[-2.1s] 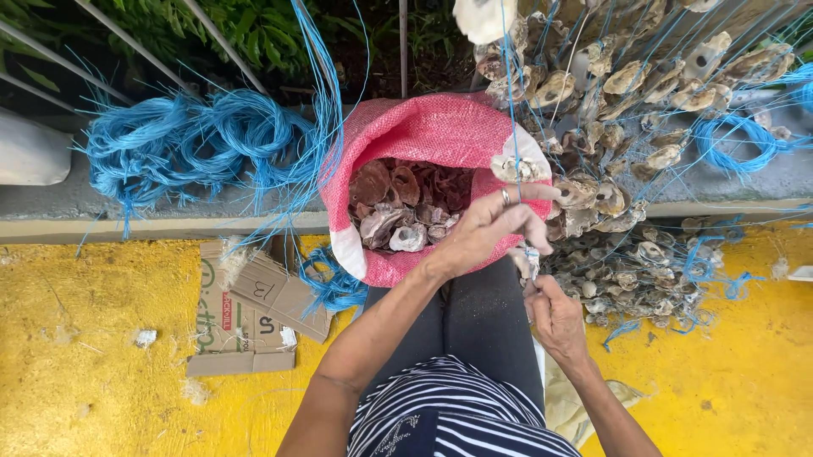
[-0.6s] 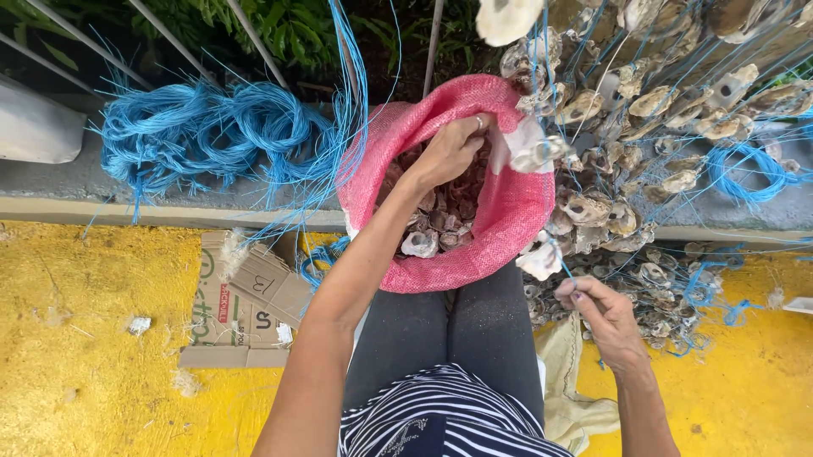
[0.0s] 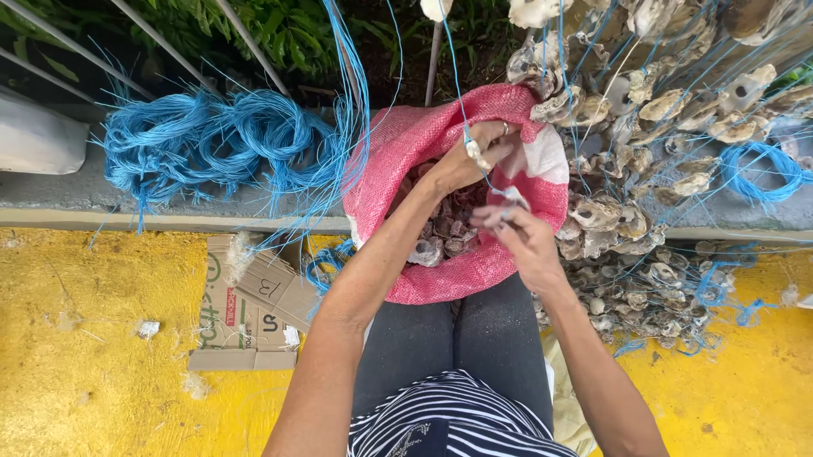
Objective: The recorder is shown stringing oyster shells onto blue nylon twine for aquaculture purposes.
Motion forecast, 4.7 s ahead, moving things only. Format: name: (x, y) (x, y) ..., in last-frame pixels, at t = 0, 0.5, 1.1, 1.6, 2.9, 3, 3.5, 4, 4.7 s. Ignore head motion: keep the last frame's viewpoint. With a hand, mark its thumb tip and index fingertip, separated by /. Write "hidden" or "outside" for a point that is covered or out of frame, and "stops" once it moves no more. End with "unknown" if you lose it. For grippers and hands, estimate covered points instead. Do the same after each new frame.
blue twine strung with white shells: (484, 171) (522, 163) (517, 161) (516, 166) (501, 161) (502, 162) (510, 160) (500, 159) (504, 155)
large grey oyster shell: hidden hidden hidden hidden (422, 213) (431, 211) (440, 215) (463, 238) (447, 247)
small oyster shell with round hole: hidden hidden hidden (451, 180) (480, 176) stops
left hand: (508, 150)/(521, 144) (516, 233)/(532, 216) (452, 204)/(458, 203) (445, 168)/(446, 159) (419, 220)/(422, 186) (422, 219)/(431, 184) (430, 227)/(424, 194) (430, 247)/(424, 222) (453, 243)/(445, 227)
right hand: (496, 227)/(487, 225) (549, 222)/(543, 215) (565, 239)/(554, 235) (551, 242)/(541, 236) (537, 242)/(529, 237) (541, 240)/(532, 235) (526, 233)/(522, 223) (492, 228)/(498, 224) (530, 225)/(518, 223)

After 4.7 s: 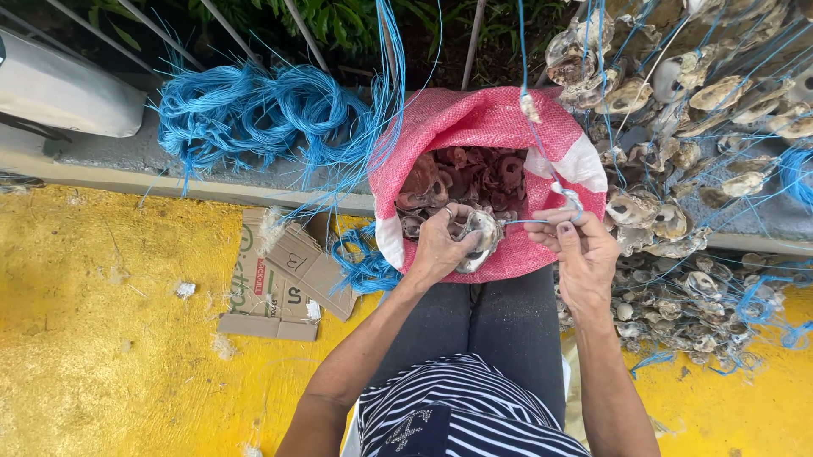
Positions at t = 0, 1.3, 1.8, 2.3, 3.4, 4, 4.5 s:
blue twine strung with white shells: (541, 147) (525, 168) (482, 160) (497, 169) (477, 172) (483, 181) (494, 181)
large grey oyster shell: (474, 237) (479, 255) (485, 290) (477, 298) (466, 296) (471, 292) (470, 288)
left hand: (480, 233)/(474, 217) (489, 252)/(487, 234) (491, 278)/(489, 264) (488, 292)/(484, 279) (473, 272)/(472, 272) (471, 277)/(473, 268) (472, 270)/(472, 262)
right hand: (562, 221)/(550, 218) (510, 252)/(508, 240) (498, 266)/(488, 257) (493, 279)/(489, 273) (482, 273)/(484, 262) (485, 262)/(489, 249) (485, 270)/(482, 258)

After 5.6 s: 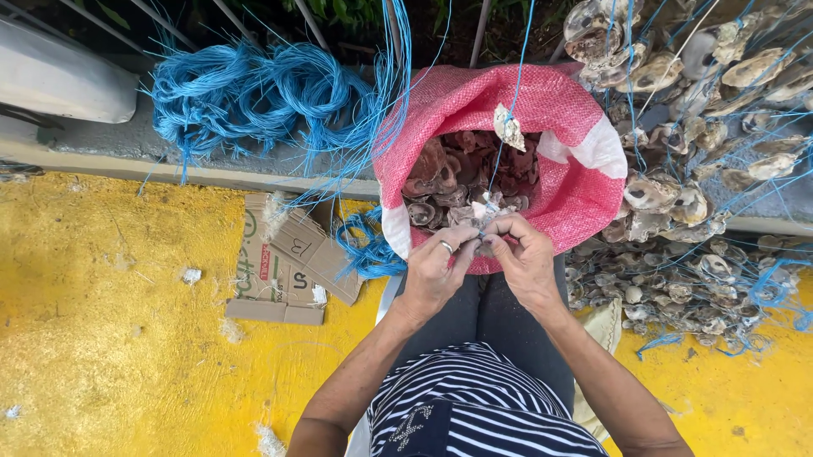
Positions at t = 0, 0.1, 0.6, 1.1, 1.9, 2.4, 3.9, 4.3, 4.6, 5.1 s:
blue twine strung with white shells: (498, 161) (494, 162) (505, 145) (520, 134) (517, 132) (509, 136) (517, 148) (525, 143) (515, 134) (519, 135)
large grey oyster shell: (480, 241) (479, 242) (472, 239) (495, 225) (496, 234) (497, 240) (496, 239) (496, 234) (498, 222) (496, 218)
left hand: (475, 242)/(473, 231) (471, 245)/(470, 231) (463, 236)/(463, 231) (504, 255)/(489, 202) (501, 228)/(501, 214) (503, 234)/(503, 225) (495, 236)/(493, 232) (495, 228)/(494, 224) (495, 220)/(499, 207) (499, 218)/(494, 211)
right hand: (487, 239)/(487, 236) (485, 239)/(485, 236) (481, 244)/(476, 242) (518, 229)/(515, 224) (516, 222)/(513, 205) (515, 228)/(508, 222) (501, 218)/(503, 210) (510, 227)/(508, 216) (512, 224)/(511, 211) (513, 218)/(510, 204)

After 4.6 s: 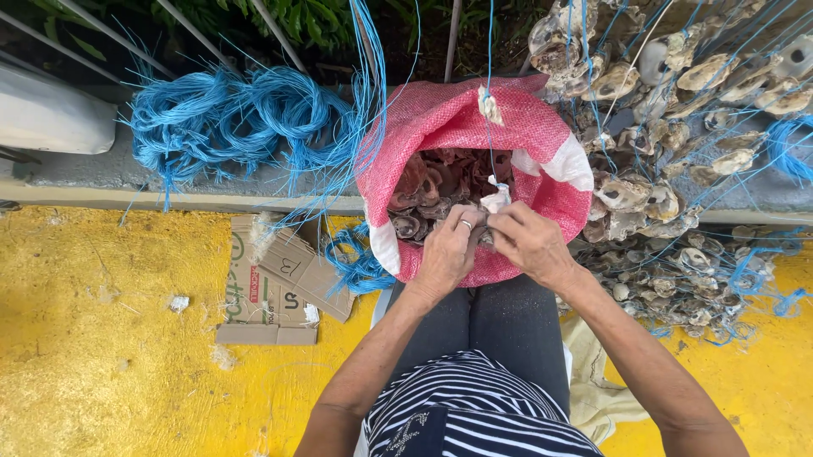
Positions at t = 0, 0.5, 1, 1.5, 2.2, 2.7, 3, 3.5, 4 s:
blue twine strung with white shells: (492, 147) (495, 148) (490, 150) (492, 150) (489, 147) (472, 161) (475, 169) (491, 157) (484, 143)
large grey oyster shell: (481, 232) (479, 228) (476, 220) (478, 215) (477, 217) (471, 216) (459, 217) (463, 215) (465, 228)
left hand: (478, 230)/(481, 218) (482, 229)/(476, 222) (480, 228)/(476, 217) (478, 228)/(477, 223) (474, 228)/(467, 222) (457, 230)/(453, 223) (447, 239)/(445, 230) (458, 239)/(455, 223) (469, 240)/(468, 224)
right hand: (495, 234)/(493, 221) (495, 228)/(492, 214) (493, 226)/(491, 212) (493, 221)/(487, 220) (490, 225)/(486, 209) (480, 238)/(478, 227) (477, 244)/(470, 233) (481, 226)/(480, 217) (481, 212)/(482, 206)

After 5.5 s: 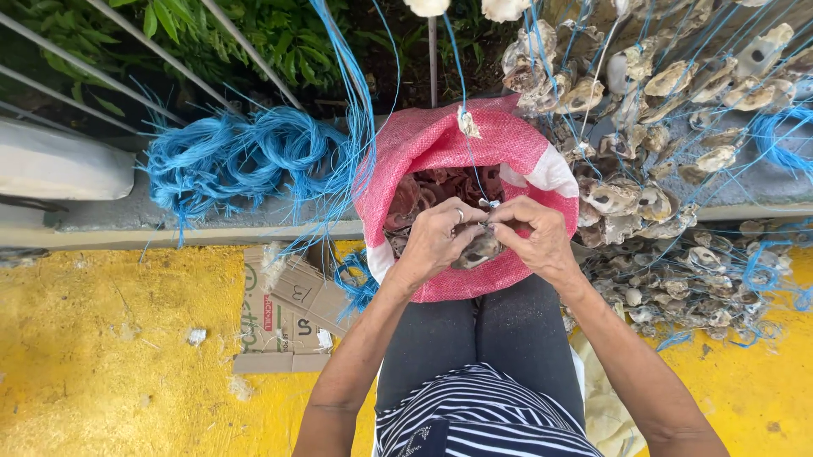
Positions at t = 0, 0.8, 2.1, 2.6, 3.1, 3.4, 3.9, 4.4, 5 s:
blue twine strung with white shells: (474, 161) (457, 173) (460, 173) (459, 168) (456, 165) (454, 161) (465, 169) (480, 175) (483, 173)
large grey oyster shell: (478, 248) (477, 263) (472, 251) (471, 253) (466, 253) (463, 245) (453, 239) (454, 237) (460, 249)
left hand: (480, 230)/(483, 215) (473, 248)/(478, 237) (474, 232)/(473, 225) (472, 236)/(470, 228) (469, 236)/(469, 227) (465, 234)/(463, 229) (448, 230)/(448, 218) (456, 229)/(454, 219) (467, 250)/(467, 239)
right hand: (496, 229)/(493, 221) (488, 239)/(484, 235) (493, 232)/(492, 227) (489, 230)/(489, 227) (482, 235)/(483, 228) (477, 232)/(477, 224) (464, 235)/(465, 224) (469, 244)/(470, 238) (480, 246)/(481, 238)

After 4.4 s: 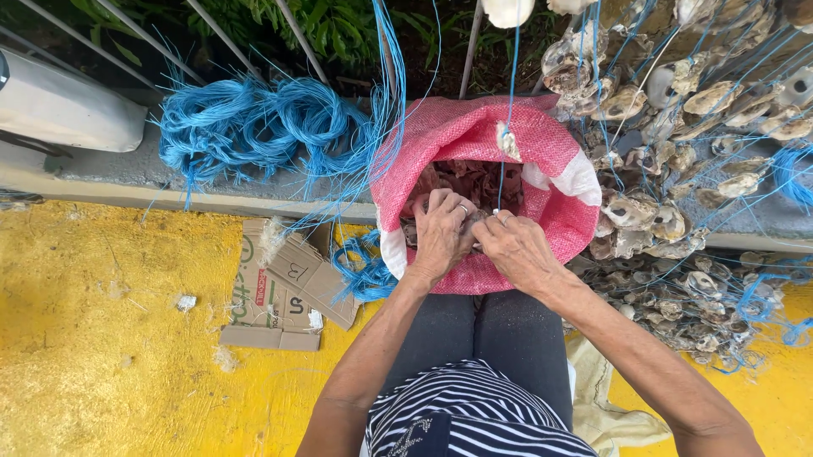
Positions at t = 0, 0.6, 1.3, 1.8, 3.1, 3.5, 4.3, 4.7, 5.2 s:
blue twine strung with white shells: (503, 171) (512, 168) (517, 172) (548, 180) (670, 148) (662, 131) (617, 5) stops
large grey oyster shell: (471, 232) (478, 245) (469, 282) (539, 310) (674, 249) (665, 247) hidden hidden hidden
left hand: (474, 224)/(473, 213) (485, 247)/(486, 235) (485, 271)/(484, 265) (547, 284)/(548, 284) (599, 52)/(612, 51) (592, 49)/(610, 41) outside outside outside
right hand: (485, 241)/(488, 235) (499, 244)/(502, 236) (531, 280)/(512, 259) (575, 255)/(578, 232) (656, 251)/(652, 237) (649, 248)/(647, 235) (596, 207)/(607, 175) (545, 136)/(535, 106) outside

